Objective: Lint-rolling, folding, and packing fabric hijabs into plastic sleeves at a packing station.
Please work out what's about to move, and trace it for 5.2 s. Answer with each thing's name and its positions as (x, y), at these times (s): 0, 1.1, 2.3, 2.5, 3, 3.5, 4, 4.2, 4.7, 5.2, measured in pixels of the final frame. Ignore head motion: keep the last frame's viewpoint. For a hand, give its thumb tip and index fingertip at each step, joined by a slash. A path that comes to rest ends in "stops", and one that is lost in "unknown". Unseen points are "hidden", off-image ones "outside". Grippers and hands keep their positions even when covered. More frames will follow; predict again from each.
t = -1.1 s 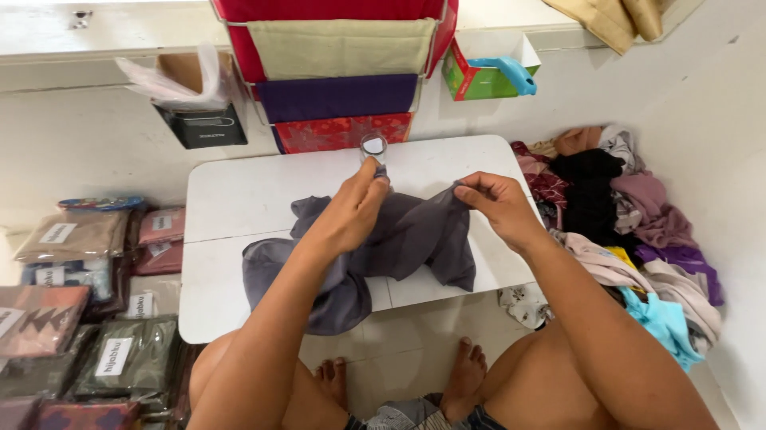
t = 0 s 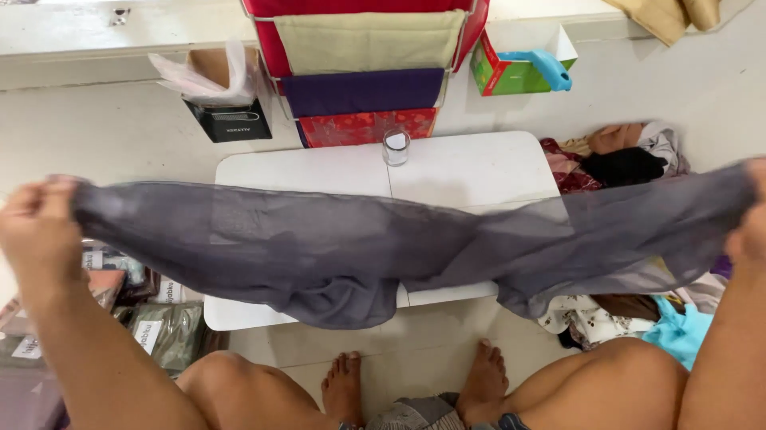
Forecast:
dark gray sheer hijab: (389, 248) (389, 239) (391, 240) (397, 234) (384, 235) (390, 311) (326, 264) (339, 233) (400, 210) (395, 232)
left hand: (74, 187)/(82, 183) (369, 202)/(363, 192) (403, 224)/(396, 223) (399, 227)/(394, 228) (403, 297)/(394, 295) outside (23, 202)/(4, 192) outside (66, 71)/(56, 66) (73, 63)/(65, 68)
right hand: (715, 174)/(699, 175) (475, 208)/(484, 203) (410, 212)/(396, 234) (441, 199)/(407, 219) (416, 236)/(417, 268) (421, 258)/(423, 248) (477, 225)/(507, 239) (544, 227)/(558, 210) (607, 192)/(614, 181) (596, 271)/(593, 265)

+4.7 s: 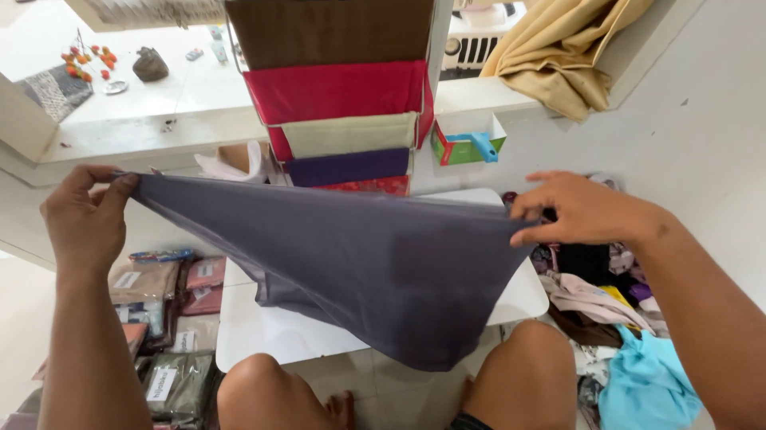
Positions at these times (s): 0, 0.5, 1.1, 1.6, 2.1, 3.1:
dark gray sheer hijab: (371, 263) (368, 279) (362, 266) (367, 267) (374, 284) (390, 202)
left hand: (129, 181)/(123, 179) (132, 173)/(126, 178) (119, 196)/(114, 199) (130, 200)/(124, 197) (185, 303)/(185, 307) (141, 201)/(134, 202)
right hand: (513, 240)/(521, 231) (496, 297)/(503, 293) (524, 258)/(526, 250) (523, 243)/(517, 218) (580, 302)/(577, 299) (640, 149)/(627, 135)

